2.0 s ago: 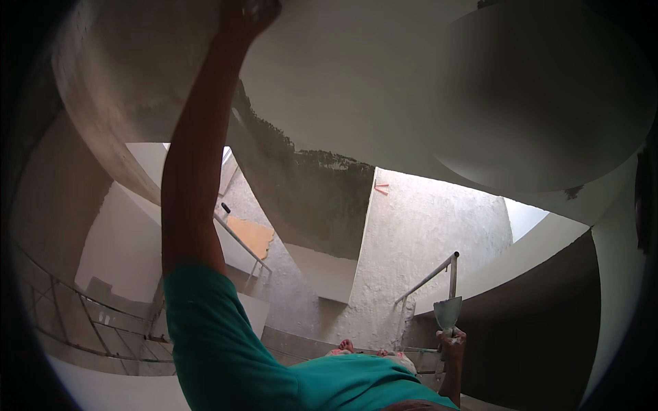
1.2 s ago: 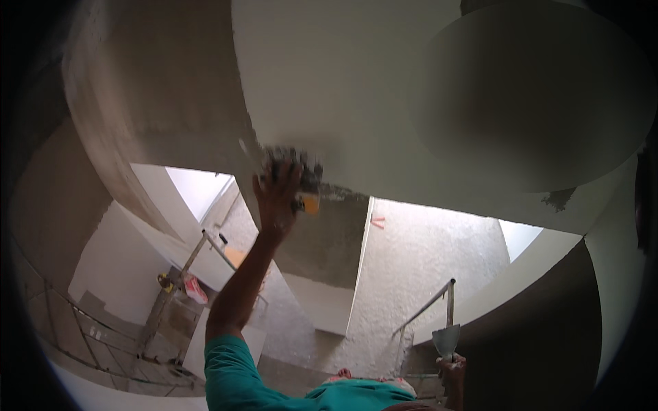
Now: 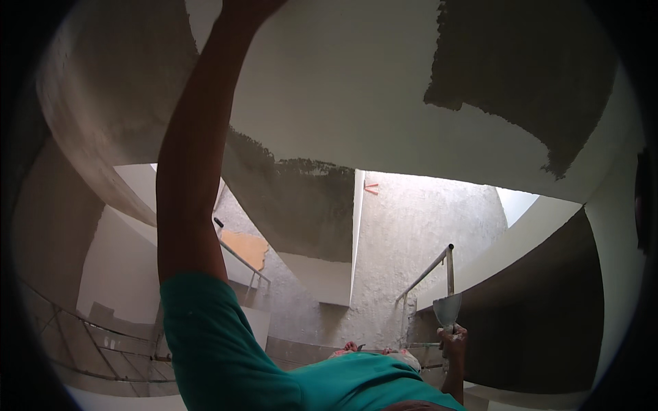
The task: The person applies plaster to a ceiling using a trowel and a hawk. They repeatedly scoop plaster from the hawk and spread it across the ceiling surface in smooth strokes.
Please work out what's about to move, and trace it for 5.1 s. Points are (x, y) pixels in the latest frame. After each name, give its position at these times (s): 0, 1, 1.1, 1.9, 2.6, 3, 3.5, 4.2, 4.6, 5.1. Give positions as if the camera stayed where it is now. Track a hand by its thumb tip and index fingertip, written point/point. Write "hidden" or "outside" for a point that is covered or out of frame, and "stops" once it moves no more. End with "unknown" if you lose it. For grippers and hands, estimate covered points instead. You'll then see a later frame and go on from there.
wide plastering scraper with yellow handle: hidden (319, 223) (330, 252) (344, 312) (290, 405) (271, 386) (256, 371) (252, 359) (245, 357) (265, 361)
metal putty knife: (447, 312) (446, 314) (436, 310) (423, 283) (418, 321) (389, 326) (327, 328) (309, 312) stops
left hand: outside (329, 247)/(324, 223) (333, 271)/(322, 253) (338, 326)/(342, 311) (290, 408)/(286, 408) (272, 394)/(270, 388) (254, 377)/(253, 371) (250, 364)/(249, 359) (245, 363)/(245, 358) (268, 363)/(261, 358)
right hand: (439, 331)/(444, 334) (440, 333)/(443, 335) (431, 331)/(434, 332) (426, 307)/(431, 308) (416, 335)/(419, 336) (384, 341)/(386, 335) (326, 339)/(330, 339) (313, 321)/(314, 321) stops

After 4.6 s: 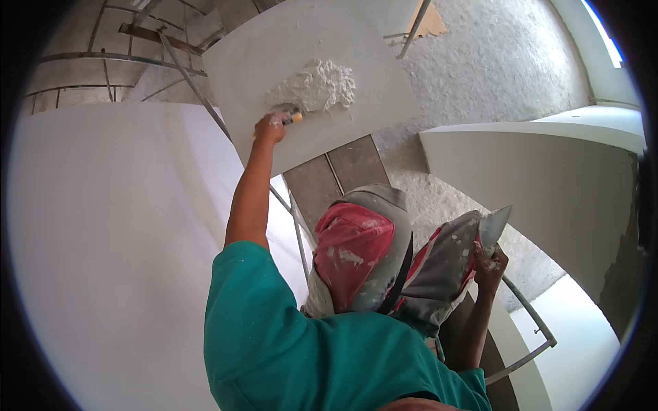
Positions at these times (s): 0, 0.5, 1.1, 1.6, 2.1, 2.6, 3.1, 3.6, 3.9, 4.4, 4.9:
wide plastering scraper with yellow handle: (285, 115) (308, 151) (271, 118) (294, 139) (423, 124) (615, 246) hidden hidden hidden hidden hidden
metal putty knife: (492, 230) (491, 233) (487, 235) (472, 194) (475, 155) (601, 314) (541, 400) outside outside outside outside
left hand: (275, 124)/(283, 114) (309, 159)/(309, 141) (271, 130)/(273, 121) (288, 148)/(289, 140) (417, 176)/(411, 115) (598, 263)/(622, 250) unknown
right hand: (478, 246)/(479, 250) (477, 251)/(478, 255) (473, 254)/(475, 253) (462, 219)/(468, 217) (472, 196)/(477, 197) (580, 345)/(587, 337) unknown

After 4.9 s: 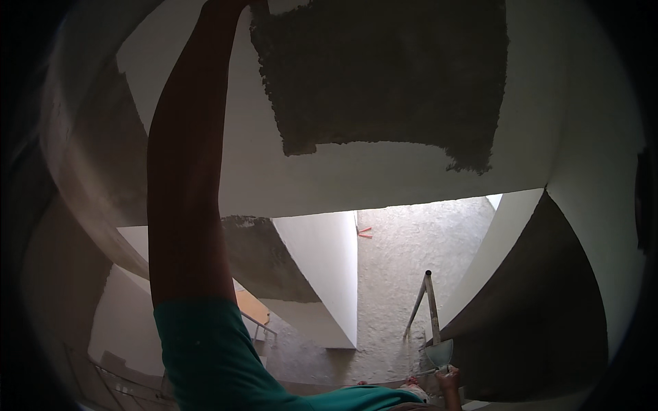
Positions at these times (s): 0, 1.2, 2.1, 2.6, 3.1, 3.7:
wide plastering scraper with yellow handle: hidden (316, 147) (321, 128) (324, 116) (333, 233) hidden
metal putty knife: (440, 356) (465, 349) (463, 353) (468, 343) (473, 349) (462, 346)
left hand: outside (311, 167)/(328, 137) outside (314, 137)/(334, 104) (336, 247)/(343, 226) outside
right hand: (437, 374)/(443, 373) (464, 366)/(470, 365) (458, 370)/(462, 372) (464, 360)/(468, 363) (472, 367)/(477, 369) (460, 365)/(462, 364)

